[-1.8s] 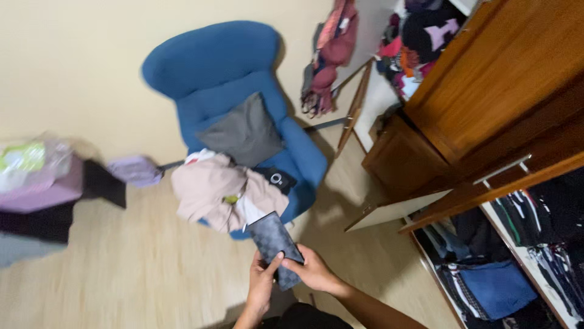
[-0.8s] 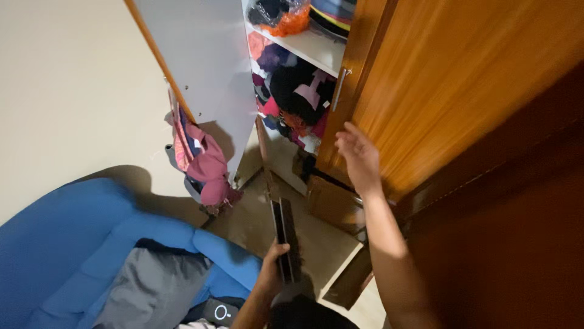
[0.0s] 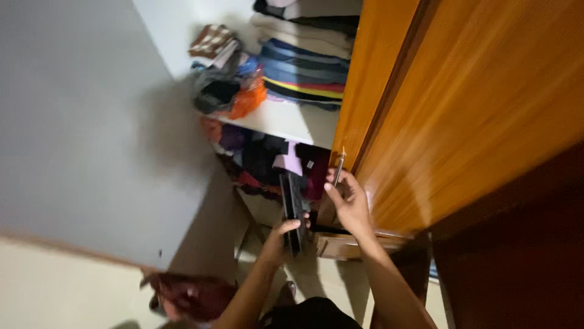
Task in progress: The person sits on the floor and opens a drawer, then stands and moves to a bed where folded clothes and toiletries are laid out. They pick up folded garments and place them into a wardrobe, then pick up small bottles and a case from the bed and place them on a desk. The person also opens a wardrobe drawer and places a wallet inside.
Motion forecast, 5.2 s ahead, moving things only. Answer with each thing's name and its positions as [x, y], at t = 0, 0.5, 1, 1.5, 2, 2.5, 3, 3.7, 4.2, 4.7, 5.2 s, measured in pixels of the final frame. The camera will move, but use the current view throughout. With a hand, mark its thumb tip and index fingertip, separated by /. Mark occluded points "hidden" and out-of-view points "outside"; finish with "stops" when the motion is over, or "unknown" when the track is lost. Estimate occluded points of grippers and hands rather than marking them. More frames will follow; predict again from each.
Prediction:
dark checkered wallet: [292, 210] [328, 223] [405, 279] [400, 257] [360, 232] [359, 215] [403, 244] [392, 257] [396, 256] [397, 244] [397, 244]
wooden wardrobe door with white inner face: [443, 114] [533, 218] outside outside stops
white drawer with round knob: hidden [391, 213] [391, 213] [391, 213] [391, 213] [393, 218] [393, 250] stops
left hand: [296, 223]/[304, 212] [326, 230]/[335, 224] [397, 283]/[412, 275] [398, 266]/[405, 250] [360, 240]/[367, 230] [358, 229]/[359, 216] [381, 253]/[403, 236] [371, 241]/[399, 248] [382, 252]/[393, 244] [383, 235]/[394, 210] [383, 234]/[393, 212]
right hand: [327, 189]/[331, 174] [377, 300]/[371, 303] outside [440, 322]/[461, 311] [386, 218]/[393, 210] [386, 235]/[383, 229] [383, 278]/[380, 274] stops

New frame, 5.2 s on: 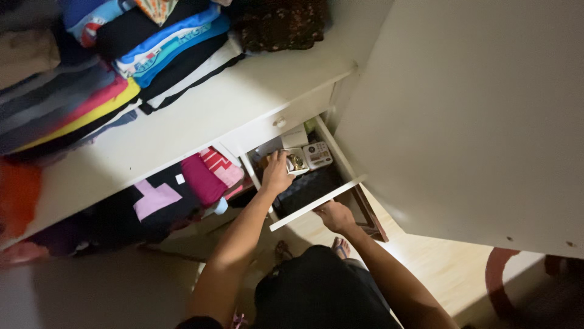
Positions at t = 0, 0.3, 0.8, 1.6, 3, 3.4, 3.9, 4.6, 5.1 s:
wooden wardrobe door with metal handle: hidden hidden hidden [562, 48] outside outside outside [523, 7] hidden
white drawer with round knob: [308, 186] [305, 176] [310, 165] [423, 217] hidden hidden hidden hidden hidden
white and red shirts on hangers: hidden hidden hidden outside outside outside outside [558, 65] [579, 85]
small open white box: [294, 162] [291, 154] [278, 146] [278, 146] hidden hidden hidden hidden hidden
left hand: [294, 177]/[287, 153] [296, 170]/[284, 144] [300, 170]/[287, 145] [539, 295]/[535, 278] outside outside outside [568, 59]/[534, 43] [577, 92]/outside
right hand: [316, 211]/[313, 207] [310, 205]/[309, 200] [316, 209]/[319, 192] [540, 243]/[547, 217] outside outside outside [538, 65]/[522, 38] outside

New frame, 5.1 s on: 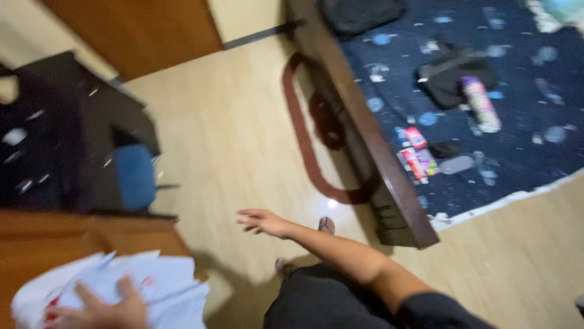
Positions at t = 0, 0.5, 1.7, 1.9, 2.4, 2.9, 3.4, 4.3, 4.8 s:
black oval glasses case: [444, 149] [444, 149] [444, 149] [444, 149] [444, 149] [450, 146] [459, 148] outside outside
translucent plastic case: [456, 164] [456, 164] [456, 164] [457, 164] [453, 164] [449, 185] [453, 205] outside outside
right hand: [244, 220]/[237, 213] [359, 180]/[354, 174] [453, 164]/[452, 168] [454, 163]/[458, 172] [449, 158]/[451, 168] [444, 178]/[446, 185] [449, 197]/[451, 205] outside outside

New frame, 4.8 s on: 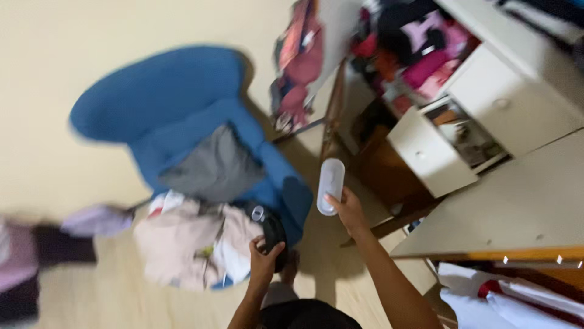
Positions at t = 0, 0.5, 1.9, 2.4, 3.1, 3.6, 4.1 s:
white drawer with round knob: [438, 148] [438, 148] [438, 148] [445, 138] [434, 142] [443, 132] [448, 131]
black oval glasses case: [273, 239] [354, 143] [504, 115] [517, 75] stops
translucent plastic case: [330, 186] [398, 155] [481, 163] [490, 151] [469, 112] [483, 144] [481, 142]
left hand: [282, 244]/[264, 235] [351, 158]/[335, 149] [451, 150]/[472, 147] [446, 134]/[447, 128] [444, 118]/[444, 110] [443, 127]/[451, 120] [441, 129]/[449, 124]
right hand: [327, 197]/[330, 189] [389, 163]/[395, 162] [471, 159]/[476, 174] [476, 148]/[487, 162] [462, 120]/[475, 129] [472, 150]/[492, 156] [471, 146]/[497, 150]

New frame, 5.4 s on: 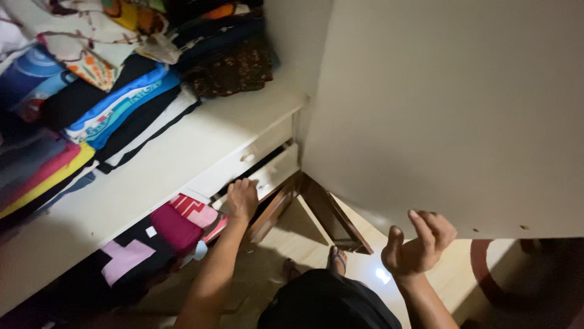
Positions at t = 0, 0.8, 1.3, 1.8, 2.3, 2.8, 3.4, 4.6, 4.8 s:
wooden wardrobe door with white inner face: [447, 123] [474, 143] [363, 192] [230, 191] [230, 191] hidden hidden hidden hidden
white drawer with round knob: [265, 178] [263, 189] [269, 200] hidden hidden hidden hidden hidden hidden
left hand: [254, 186]/[256, 184] [295, 203]/[265, 182] [309, 267]/[288, 261] [360, 246]/[350, 238] [439, 138]/[432, 128] [524, 210]/[515, 187] outside outside outside
right hand: [397, 224]/[414, 213] [564, 259]/[555, 228] outside/[453, 324] [440, 211]/[426, 197] [484, 200]/[475, 189] [556, 228]/[545, 218] outside outside outside

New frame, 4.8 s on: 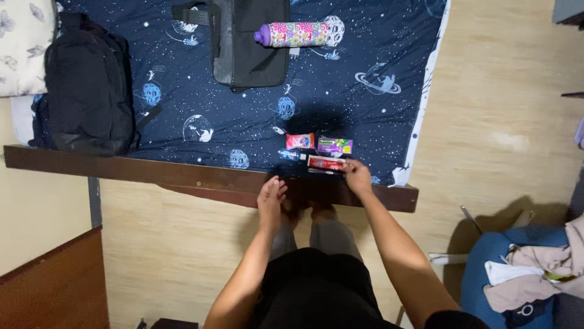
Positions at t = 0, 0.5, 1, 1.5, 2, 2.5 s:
floral bottle with purple cap: [292, 35] [292, 35] [292, 35] [294, 34] [327, 49] [333, 63]
left hand: [275, 183]/[277, 177] [262, 169]/[268, 168] [247, 151]/[252, 151] [246, 130]/[252, 131] [229, 98]/[234, 100] [233, 80]/[225, 92]
right hand: [344, 164]/[345, 160] [317, 164]/[321, 163] [310, 145]/[314, 146] [266, 46]/[270, 18] [296, 37]/[320, 20] [308, 56]/[335, 37]

